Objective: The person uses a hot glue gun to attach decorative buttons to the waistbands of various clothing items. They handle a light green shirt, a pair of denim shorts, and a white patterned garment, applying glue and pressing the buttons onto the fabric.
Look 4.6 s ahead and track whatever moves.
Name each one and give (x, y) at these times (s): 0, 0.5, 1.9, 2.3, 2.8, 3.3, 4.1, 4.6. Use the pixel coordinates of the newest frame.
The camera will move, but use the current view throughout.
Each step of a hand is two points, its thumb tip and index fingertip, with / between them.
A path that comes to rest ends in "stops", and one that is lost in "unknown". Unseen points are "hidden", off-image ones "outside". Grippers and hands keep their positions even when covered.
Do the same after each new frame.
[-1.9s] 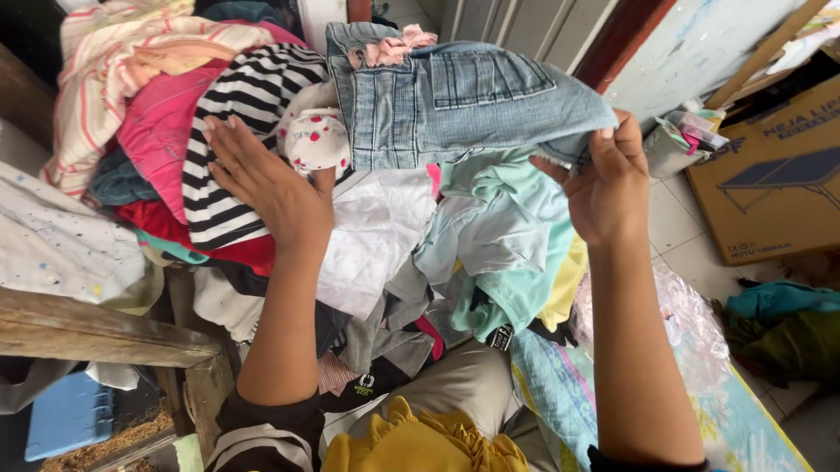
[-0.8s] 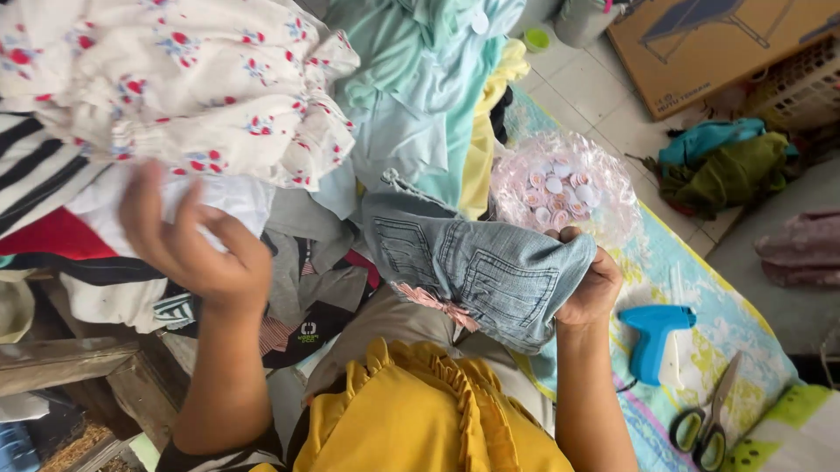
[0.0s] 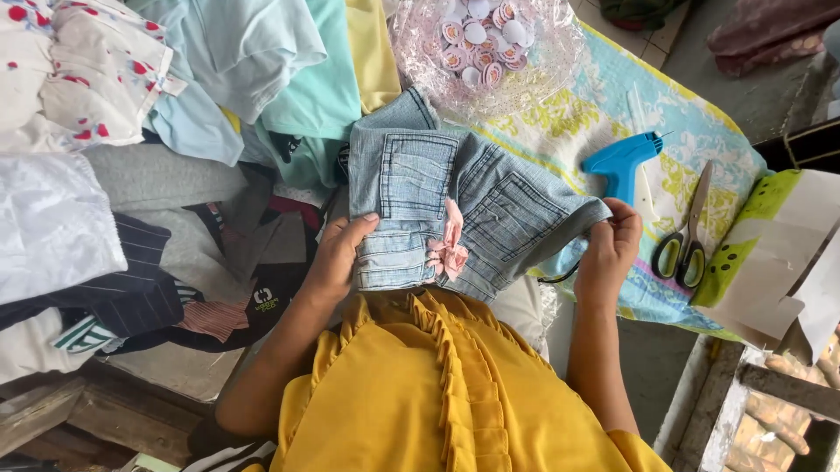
light blue denim shorts with pink bow: (459, 210) (422, 245) (484, 233) (457, 232) (449, 244) (447, 262) (476, 281) (482, 280)
left hand: (386, 207)/(379, 228) (385, 236)/(389, 254) (497, 273)/(485, 230) (463, 249)/(469, 231) (417, 225)/(421, 211) (456, 251)/(465, 260) (505, 215)/(503, 219) (502, 247)/(499, 236)
right hand: (600, 227)/(607, 205) (424, 336)/(422, 280) (462, 282)/(462, 278) (507, 264)/(578, 242) (540, 275)/(538, 282) (568, 320)/(607, 226) (549, 269)/(550, 240) (567, 268)/(568, 248)

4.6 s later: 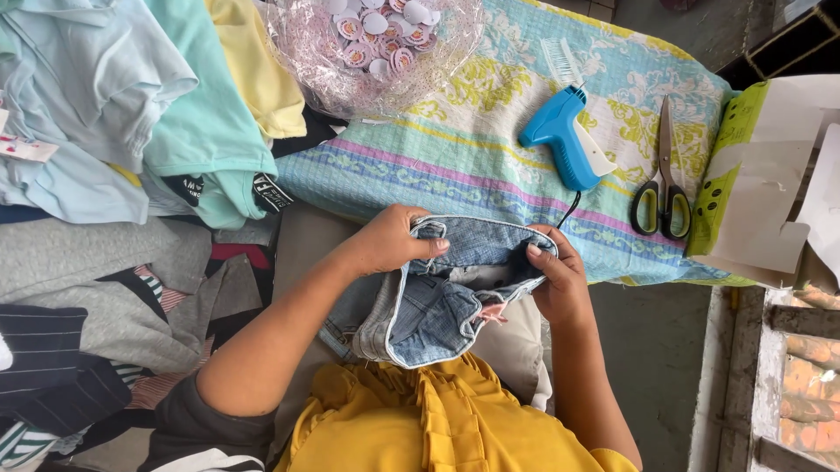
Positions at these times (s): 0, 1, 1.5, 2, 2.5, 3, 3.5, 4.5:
light blue denim shorts with pink bow: (440, 286) (443, 299) (450, 296) (446, 301) (434, 325) (431, 323) (432, 325) (437, 286)
blue tagging gun: (564, 134) (564, 134) (562, 122) (610, 275) (506, 325) (501, 320) (503, 334) (559, 230)
left hand: (449, 245)/(448, 234) (456, 245)/(458, 242) (462, 242)/(458, 233) (454, 239)/(454, 232) (465, 261)/(467, 250) (464, 262)/(467, 247) (458, 276)/(462, 257) (415, 307)/(401, 264)
right hand: (528, 251)/(525, 229) (504, 218)/(511, 205) (560, 150)/(590, 127) (579, 320)/(564, 251) (491, 346)/(498, 305) (487, 344)/(500, 297) (484, 352)/(499, 309) (511, 248)/(512, 221)

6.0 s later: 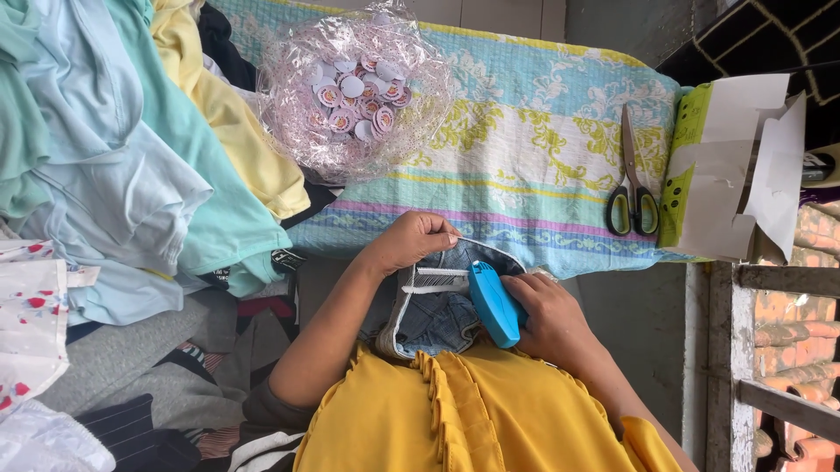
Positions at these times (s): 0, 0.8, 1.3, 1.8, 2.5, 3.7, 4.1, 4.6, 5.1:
light blue denim shorts with pink bow: (436, 304) (420, 290) (424, 293) (424, 292) (423, 291) (405, 311) (405, 317) (393, 332) (436, 315)
blue tagging gun: (493, 302) (520, 208) (527, 209) (518, 209) (523, 245) (514, 300) (529, 163) (536, 173) (536, 173)
left hand: (457, 238)/(455, 245) (397, 237)/(408, 244) (457, 231)/(456, 224) (451, 240)/(448, 227) (437, 236)/(435, 232) (428, 258)/(425, 246) (401, 267)/(396, 259) (383, 283)/(367, 277) (398, 305)/(412, 290)
right hand: (501, 329)/(496, 279) (488, 244)/(493, 209) (493, 248)/(493, 212) (489, 245)/(489, 209) (500, 260)/(515, 225) (483, 324)/(484, 291) (522, 196)/(551, 161) (415, 311)/(419, 252) (487, 257)/(474, 255)

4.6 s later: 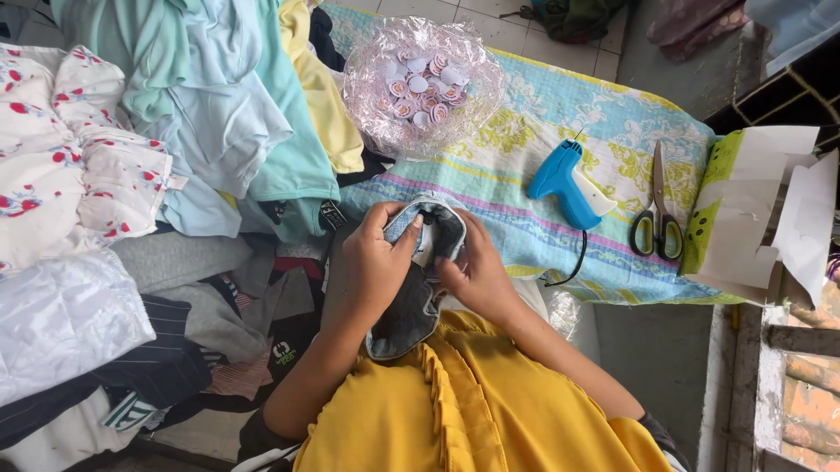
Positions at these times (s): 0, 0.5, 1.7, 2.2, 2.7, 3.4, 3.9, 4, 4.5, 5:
light blue denim shorts with pink bow: (415, 273) (454, 275) (455, 261) (454, 257) (460, 248) (454, 249) (452, 245) (453, 245) (462, 240) (461, 240)
blue tagging gun: (566, 181) (566, 181) (566, 181) (566, 181) (566, 181) (523, 280) (491, 293) (492, 294) (479, 289) (462, 276)
left hand: (416, 219)/(403, 212) (421, 263)/(437, 251) (465, 244)/(464, 235) (459, 232)/(452, 220) (455, 231)/(448, 220) (447, 232)/(439, 221) (451, 232)/(443, 222) (443, 232)/(435, 223) (446, 237)/(441, 218) (438, 248)/(447, 226)
right hand: (436, 262)/(449, 213) (510, 225)/(499, 224) (464, 265)/(490, 221) (460, 266)/(487, 209) (523, 215)/(526, 193) (517, 307)/(509, 270) (494, 320)/(491, 270) (495, 318)/(492, 271) (488, 310)/(484, 261) (495, 277)/(481, 235)

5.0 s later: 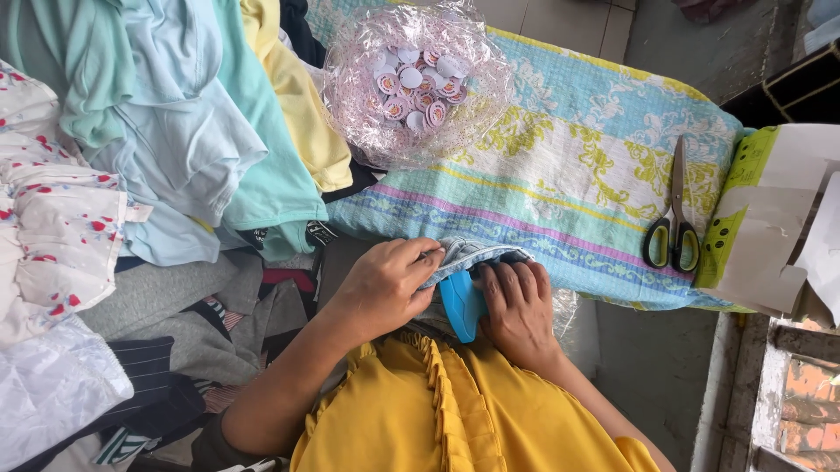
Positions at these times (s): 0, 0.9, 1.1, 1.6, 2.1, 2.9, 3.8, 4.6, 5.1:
light blue denim shorts with pink bow: (459, 269) (432, 278) (433, 282) (432, 291) (431, 285) (442, 260) stops
blue tagging gun: (461, 304) (465, 302) (465, 305) (464, 313) (477, 303) (478, 255) stops
left hand: (434, 282)/(444, 258) (410, 237)/(424, 229) (437, 247)/(438, 245) (441, 265)/(435, 267) (445, 240)/(447, 242) (419, 95)/(426, 79) (407, 103)/(417, 65) (401, 103)/(406, 87) (426, 100)/(412, 89)
right hand: (496, 303)/(481, 262) (480, 272)/(484, 263) (478, 273)/(483, 264) (474, 276)/(475, 278) (505, 264)/(500, 266) (497, 223)/(498, 221) stops

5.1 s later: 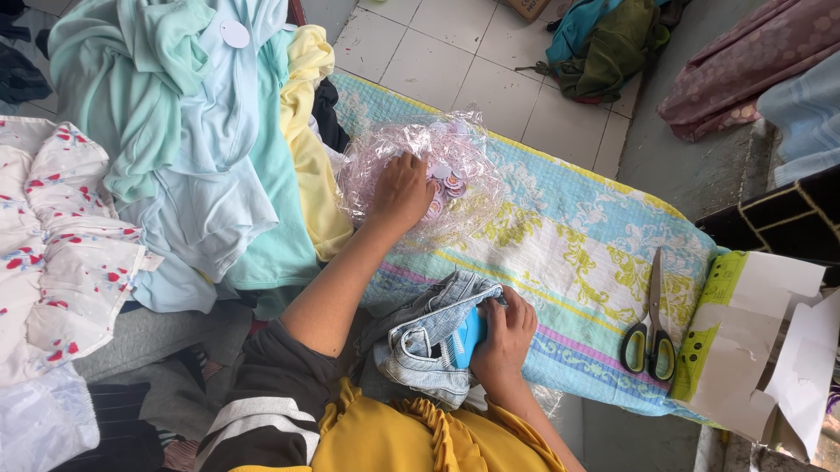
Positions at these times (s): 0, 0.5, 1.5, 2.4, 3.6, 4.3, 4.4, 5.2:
blue tagging gun: (465, 337) (465, 337) (465, 335) (464, 333) (465, 349) (462, 355) stops
small round paper tag: hidden hidden (428, 178) (425, 195) (444, 273) (448, 281) (447, 282) (436, 293)
left hand: (431, 185)/(421, 174) (426, 184)/(428, 175) (434, 184)/(433, 184) (423, 192)/(431, 183) (438, 276)/(437, 269) (440, 282)/(439, 280) (440, 281)/(440, 279) (412, 332)/(433, 290)
right hand: (482, 306)/(483, 304) (482, 306)/(484, 304) (482, 306)/(484, 302) (480, 304)/(480, 301) (480, 321)/(479, 312) (473, 325)/(472, 315) (473, 325)/(472, 315) (473, 347)/(470, 322)

